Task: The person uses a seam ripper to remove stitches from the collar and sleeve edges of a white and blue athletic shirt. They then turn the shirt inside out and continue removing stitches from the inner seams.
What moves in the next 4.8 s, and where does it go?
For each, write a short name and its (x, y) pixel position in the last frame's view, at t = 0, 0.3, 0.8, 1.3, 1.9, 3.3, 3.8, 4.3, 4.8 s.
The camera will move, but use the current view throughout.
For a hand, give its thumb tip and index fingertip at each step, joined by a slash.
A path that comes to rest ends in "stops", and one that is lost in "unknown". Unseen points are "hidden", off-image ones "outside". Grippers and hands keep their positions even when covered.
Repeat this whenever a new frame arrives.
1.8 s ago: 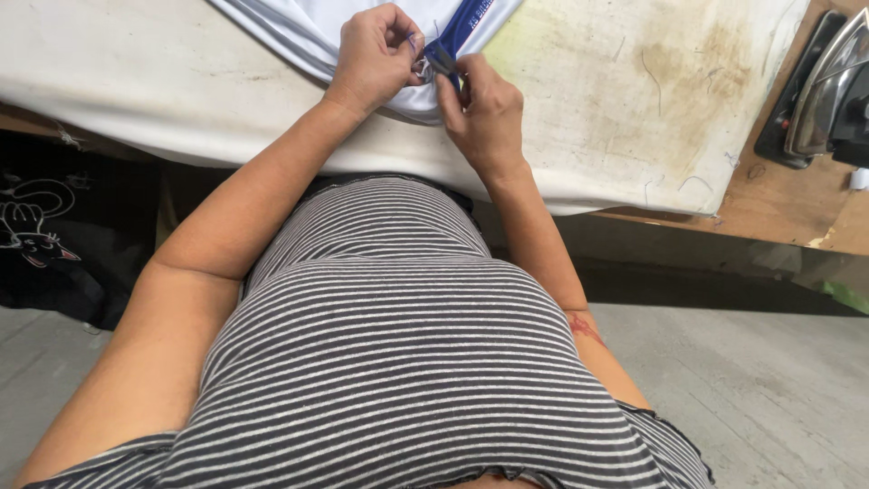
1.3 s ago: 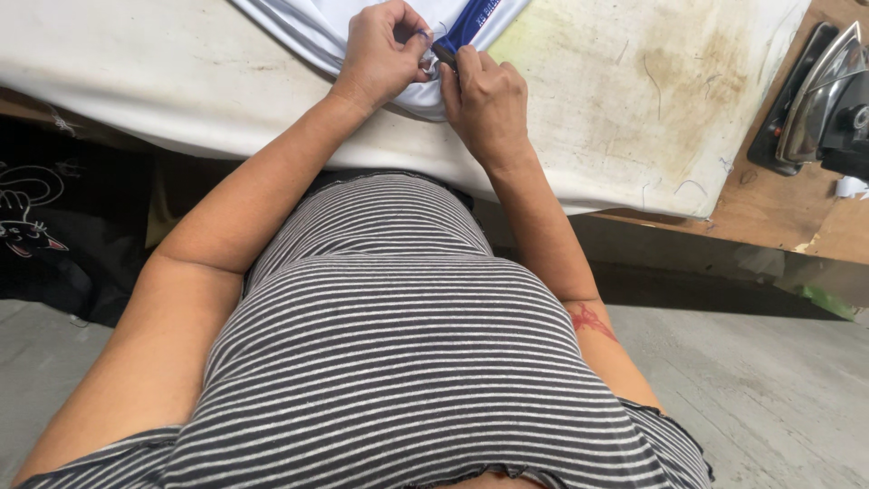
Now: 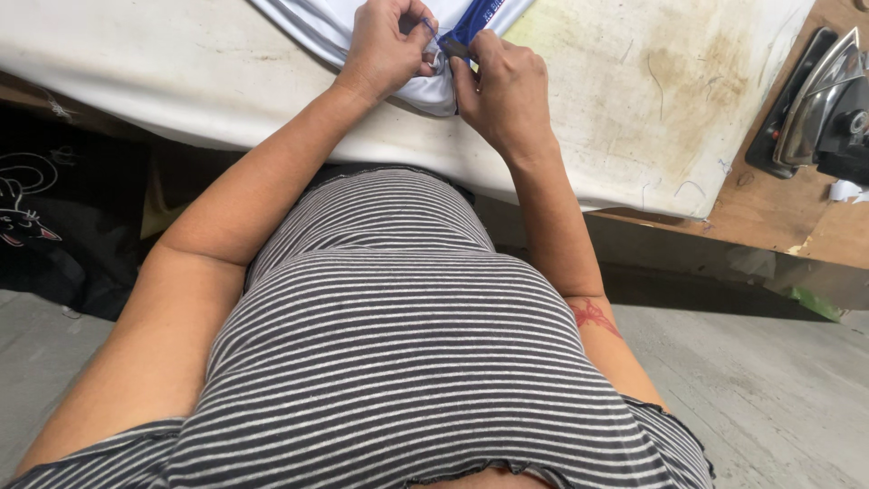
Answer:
white and blue athletic shirt: (369, 20) (370, 21) (370, 21) (402, 28) (375, 5) (391, 19) (371, 6) (378, 7) (383, 1)
red-handled metal thread snips: (460, 52) (458, 51) (458, 54) (469, 55) (469, 58) (504, 70) (482, 34) (502, 13) (459, 55)
left hand: (433, 24)/(433, 30) (434, 22)/(432, 33) (435, 17)/(434, 31) outside/(352, 4) (437, 46)/(427, 36) (383, 111)/(390, 103) (457, 50)/(444, 33) (450, 83)/(464, 76) (439, 64)/(450, 20)
right hand: (458, 61)/(477, 64) (454, 57)/(471, 64) (456, 61)/(469, 68) (462, 60)/(482, 64) (464, 63)/(480, 69) (496, 71)/(510, 76) (462, 45)/(463, 30) (471, 27)/(479, 24) (460, 59)/(463, 87)

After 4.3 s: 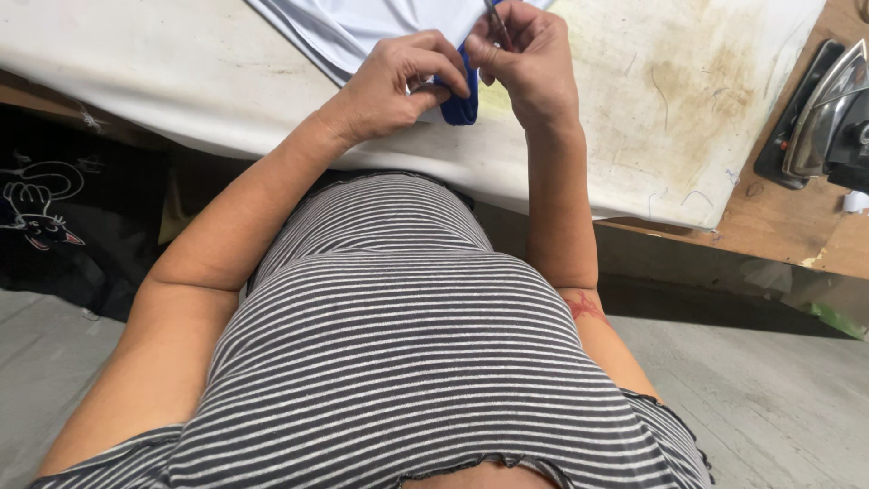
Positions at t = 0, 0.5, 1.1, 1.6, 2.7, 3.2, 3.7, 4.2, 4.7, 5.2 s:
white and blue athletic shirt: (377, 24) (382, 19) (389, 17) (383, 17) (378, 23) (377, 26) (386, 3) (385, 8) outside outside
red-handled metal thread snips: (498, 27) (458, 69) (475, 70) (473, 64) (462, 72) (461, 72) (498, 67) (481, 68) (493, 60) outside
left hand: (449, 95)/(462, 89) (438, 77)/(448, 35) (440, 81)/(462, 59) (437, 84)/(461, 30) (451, 78)/(433, 0) (454, 85)/(441, 2) (457, 85)/(448, 25) (454, 66)/(456, 57) (445, 82)/(461, 58) (467, 24)/outside
right hand: (468, 41)/(477, 38) (459, 72)/(462, 99) (461, 72)/(477, 84) (467, 67)/(479, 77) (461, 72)/(473, 93) (466, 69)/(476, 94) (473, 61)/(473, 67) (484, 71)/(487, 80) (499, 53)/(488, 67) outside

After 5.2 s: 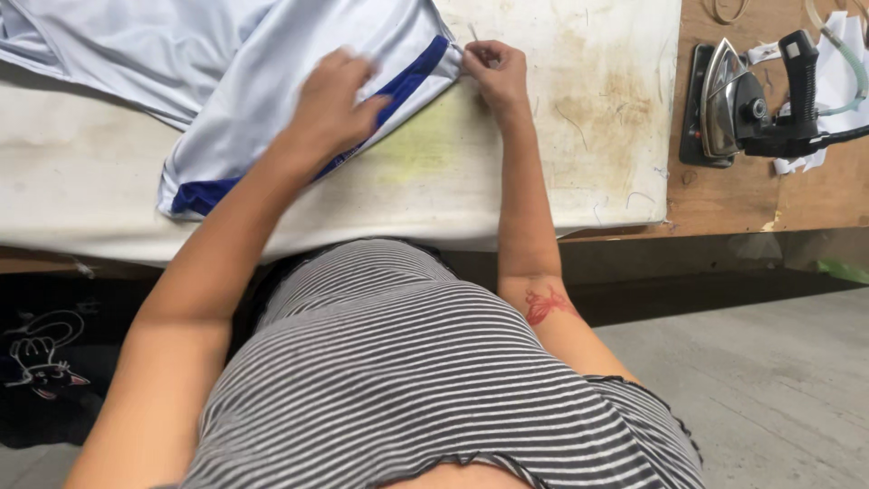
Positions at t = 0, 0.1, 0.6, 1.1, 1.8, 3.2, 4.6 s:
white and blue athletic shirt: (251, 68) (253, 69) (268, 95) (222, 81) (176, 57) (200, 32) (352, 71)
red-handled metal thread snips: (479, 50) (477, 53) (428, 105) (368, 113) (246, 113) (476, 9) hidden
left hand: (386, 103)/(375, 73) (450, 68)/(429, 13) (362, 126)/(370, 119) (342, 163)/(347, 152) (220, 151)/(194, 108) (80, 111)/(54, 72) unknown
right hand: (462, 43)/(464, 40) (455, 46)/(460, 46) (406, 121)/(406, 107) (353, 122)/(358, 126) (241, 105)/(278, 135) (444, 15)/(461, 12) (490, 54)/(474, 30)

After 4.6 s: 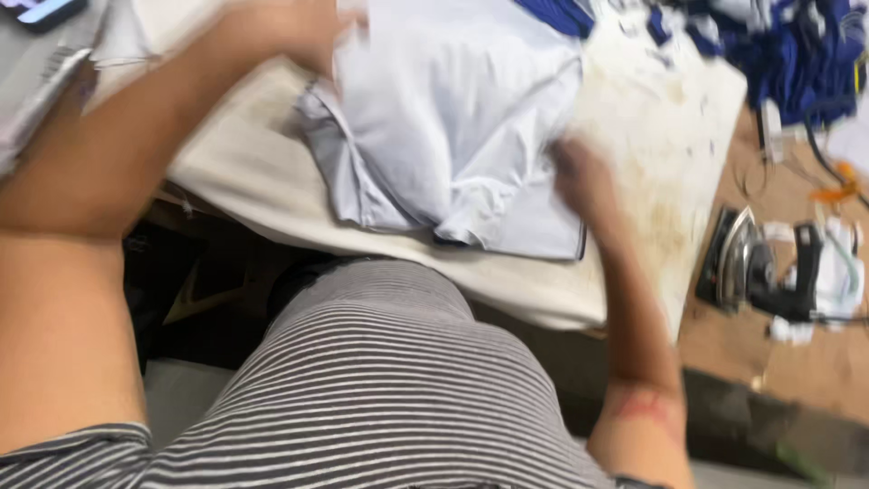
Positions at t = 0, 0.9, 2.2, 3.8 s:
white and blue athletic shirt: (448, 122) (454, 106) (399, 155) (428, 117)
red-handled metal thread snips: hidden (586, 194) (586, 238) (429, 144)
right hand: (568, 149)/(562, 126) (578, 190)/(584, 187) (580, 226)/(587, 238) (424, 137)/(419, 133)

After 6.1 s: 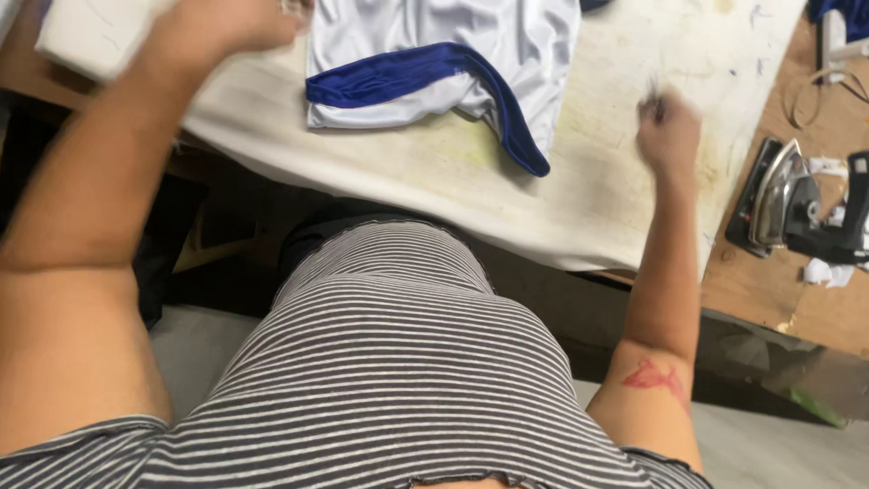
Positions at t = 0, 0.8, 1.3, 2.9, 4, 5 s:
white and blue athletic shirt: (441, 48) (424, 58) (483, 26) outside outside (386, 56)
red-handled metal thread snips: (657, 106) (638, 163) stops
left hand: (300, 32)/(292, 9) (237, 98)/(237, 83) (515, 195)/(524, 170) outside outside (370, 45)/(380, 35)
right hand: (642, 90)/(652, 103) (533, 182)/(536, 185) (457, 109)/(440, 101) outside outside (493, 65)/(468, 43)

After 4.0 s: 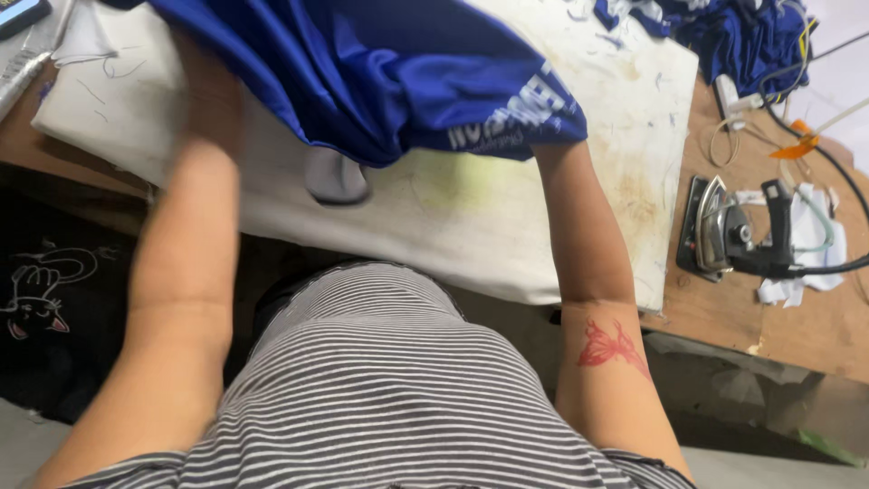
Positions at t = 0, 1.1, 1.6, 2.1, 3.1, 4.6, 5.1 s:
white and blue athletic shirt: (387, 75) (350, 124) (387, 50) (393, 82) (402, 129) (401, 126) (392, 124)
left hand: (322, 26)/(333, 26) (334, 114)/(343, 107) (287, 49)/(282, 26) unknown
right hand: (483, 57)/(466, 71) (442, 127)/(420, 112) (642, 14)/outside (486, 148)/(490, 130) (423, 157)/(429, 151) (437, 215)/(440, 208) (522, 141)/(515, 119)

